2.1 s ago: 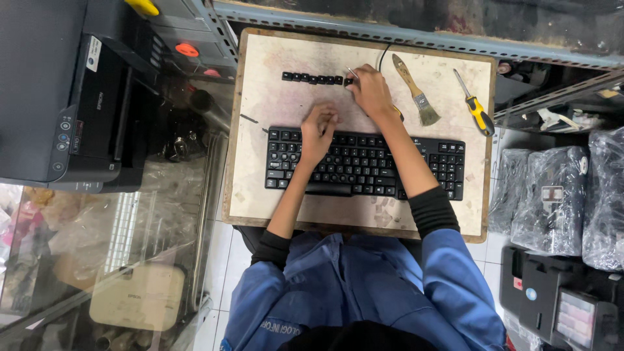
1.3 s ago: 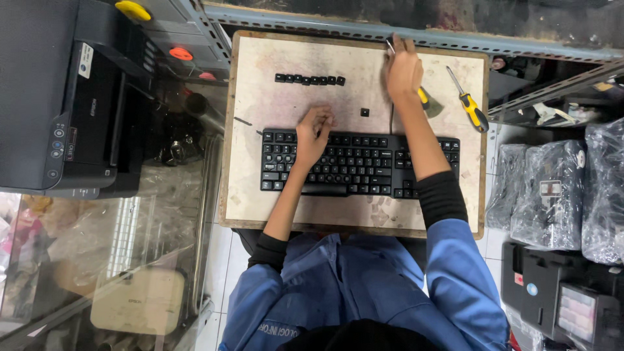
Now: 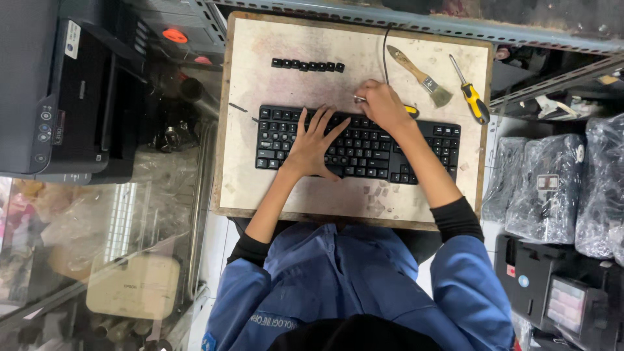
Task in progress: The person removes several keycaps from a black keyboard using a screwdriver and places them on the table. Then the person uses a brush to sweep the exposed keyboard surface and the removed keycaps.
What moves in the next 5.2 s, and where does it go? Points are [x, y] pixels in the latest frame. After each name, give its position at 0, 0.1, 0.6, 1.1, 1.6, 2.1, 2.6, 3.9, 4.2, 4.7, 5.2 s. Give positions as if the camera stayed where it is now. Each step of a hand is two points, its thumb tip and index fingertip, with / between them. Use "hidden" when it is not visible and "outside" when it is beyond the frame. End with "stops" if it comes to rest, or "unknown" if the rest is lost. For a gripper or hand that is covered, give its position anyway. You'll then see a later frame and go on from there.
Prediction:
yellow and black flathead screwdriver: [392, 107] [381, 102] [388, 118] [398, 140] [355, 181] [357, 185] [354, 175] [375, 188] [376, 182] [381, 181] [402, 131]
black keycap: [358, 99] [348, 92] [307, 90] stops
left hand: [338, 181]/[350, 119] [337, 182]/[350, 119] [348, 170]/[345, 130] [339, 149]/[342, 128] [335, 147]/[341, 131] [335, 147]/[342, 131] [336, 143]/[344, 134] [358, 149]/[368, 131] [358, 147]/[371, 131] [358, 144]/[364, 130] [351, 146]/[352, 143]
right hand: [360, 107]/[356, 102] [346, 99]/[345, 95] [296, 79]/[310, 72] [389, 127]/[401, 124] [350, 186]/[355, 181] [353, 190]/[366, 188] [349, 182]/[363, 178] [372, 195]/[384, 187] [373, 187]/[384, 183] [376, 192]/[387, 184] [395, 139]/[401, 121]

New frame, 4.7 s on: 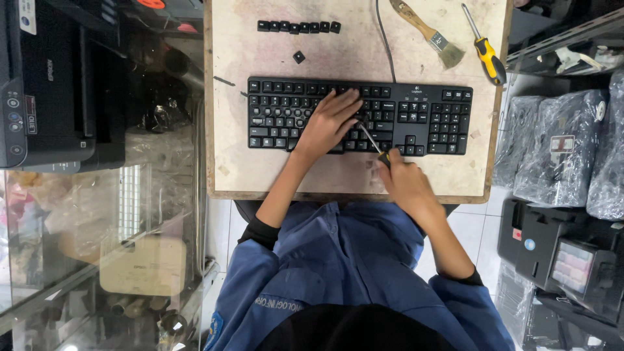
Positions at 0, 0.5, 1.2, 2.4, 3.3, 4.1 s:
yellow and black flathead screwdriver: [384, 157] [405, 102] [406, 120] stops
black keycap: hidden hidden [358, 61] [340, 26] stops
left hand: [358, 117]/[364, 101] [350, 120]/[351, 116] [345, 125]/[350, 115] stops
right hand: [378, 169]/[390, 159] [399, 109]/[405, 89] [359, 63]/[354, 55] [338, 30]/[333, 13] [334, 38]/[328, 20] [328, 35]/[326, 23]

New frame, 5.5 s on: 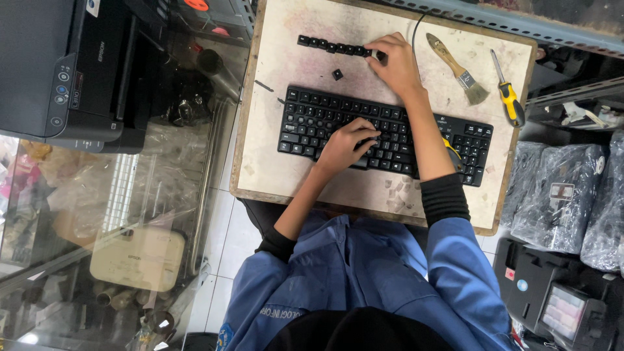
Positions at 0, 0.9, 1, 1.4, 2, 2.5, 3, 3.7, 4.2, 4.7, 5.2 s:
yellow and black flathead screwdriver: [446, 142] [446, 142] [446, 142] [446, 142] [446, 142] [446, 142] [446, 142] [453, 145] [465, 147] [480, 147] [480, 148]
black keycap: hidden hidden hidden hidden [360, 120] [385, 62] stops
left hand: [373, 142]/[380, 132] [373, 142]/[380, 132] [373, 141]/[380, 132] [374, 138]/[380, 128] [361, 126]/[363, 109] [359, 121]/[360, 109] [360, 122]/[361, 110] [386, 139]/[389, 134] [390, 138]/[401, 121] [396, 63]/[410, 27] [391, 67]/[406, 26]
right hand: [366, 58]/[363, 47] [378, 63]/[380, 50] [376, 62]/[375, 50] [374, 61]/[374, 37] [368, 125]/[362, 120] [380, 68]/[385, 56] [384, 69]/[395, 53] [428, 156]/[443, 152] [432, 156]/[444, 152] [437, 158]/[447, 154] [436, 159]/[446, 155]

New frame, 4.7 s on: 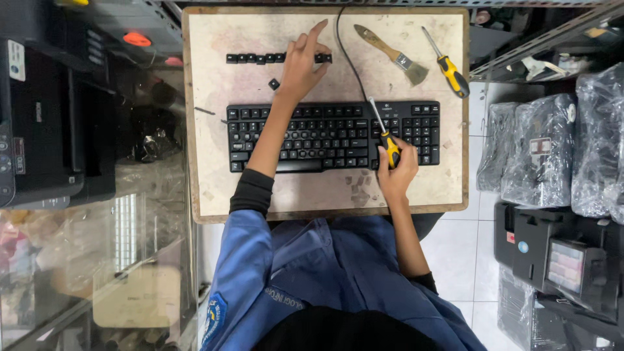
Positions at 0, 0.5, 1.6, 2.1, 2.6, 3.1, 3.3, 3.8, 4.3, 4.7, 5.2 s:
yellow and black flathead screwdriver: [386, 138] [386, 140] [355, 171] [366, 176] [371, 177] [372, 177] [373, 173] [369, 180] [373, 130] [363, 126] [363, 123]
left hand: [327, 61]/[326, 25] [326, 66]/[325, 25] [339, 134]/[348, 125] [348, 137]/[360, 128] [348, 137]/[360, 125] [357, 139]/[369, 126] [357, 140]/[369, 127] [354, 139]/[367, 127] [341, 133]/[332, 125] [346, 131]/[339, 125] [350, 132]/[349, 129]
right hand: [382, 148]/[393, 141] [382, 149]/[392, 142] [350, 169]/[353, 188] [367, 174]/[367, 200] [375, 177]/[370, 199] [376, 175]/[370, 195] [372, 169]/[376, 178] [374, 172]/[364, 188] [359, 130]/[372, 128] [355, 130]/[370, 121] [352, 132]/[360, 128]

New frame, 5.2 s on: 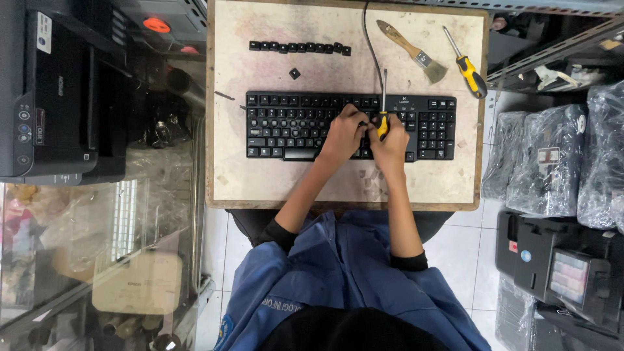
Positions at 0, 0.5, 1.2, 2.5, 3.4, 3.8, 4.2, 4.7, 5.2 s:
yellow and black flathead screwdriver: [383, 115] [381, 101] [377, 84] [391, 67] [406, 62] stops
wooden-handled paintbrush: [413, 52] [413, 52] [413, 52] [413, 52] [422, 54] [463, 57] [420, 101] [426, 97] [418, 103]
left hand: [365, 126]/[365, 123] [360, 122]/[360, 121] [316, 91]/[319, 72] [270, 108]/[255, 92] [246, 105]/[239, 90] [338, 141]/[322, 112] [379, 156]/[378, 134] stops
right hand: [369, 126]/[377, 122] [369, 112]/[369, 110] [355, 99]/[370, 97] [389, 83]/[392, 70] [427, 67]/[427, 59] [434, 68]/[442, 62] [398, 111]/[411, 99] [405, 97]/[406, 92] [392, 104]/[395, 99]

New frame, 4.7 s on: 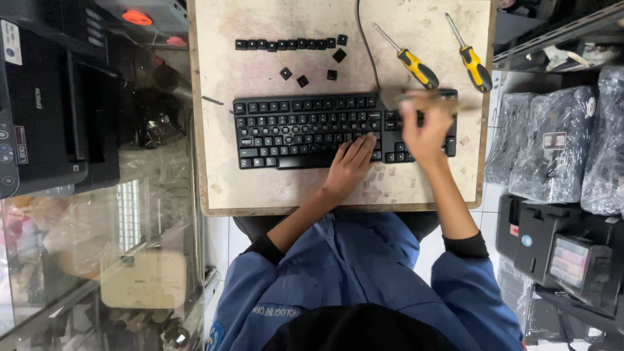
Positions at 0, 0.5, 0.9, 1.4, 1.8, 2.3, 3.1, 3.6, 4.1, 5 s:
wooden-handled paintbrush: [427, 101] [418, 107] [408, 114] [418, 117] [425, 126] [412, 121] [268, 102] [356, 108] [245, 109] [252, 125]
left hand: [379, 160]/[376, 138] [380, 159]/[376, 139] [379, 161]/[372, 144] [378, 161]/[375, 139] [377, 161]/[375, 139] [377, 160]/[375, 139] [368, 166]/[368, 151] [291, 154]/[215, 136] [282, 158]/[204, 142] [280, 155]/[200, 138]
right hand: [405, 102]/[406, 96] [391, 108]/[394, 103] [390, 112]/[388, 116] [400, 107]/[401, 117] [394, 130]/[394, 119] [390, 130]/[385, 123] [244, 105]/[243, 99] [336, 134]/[335, 127] [221, 125]/[229, 133] [232, 142]/[229, 138]

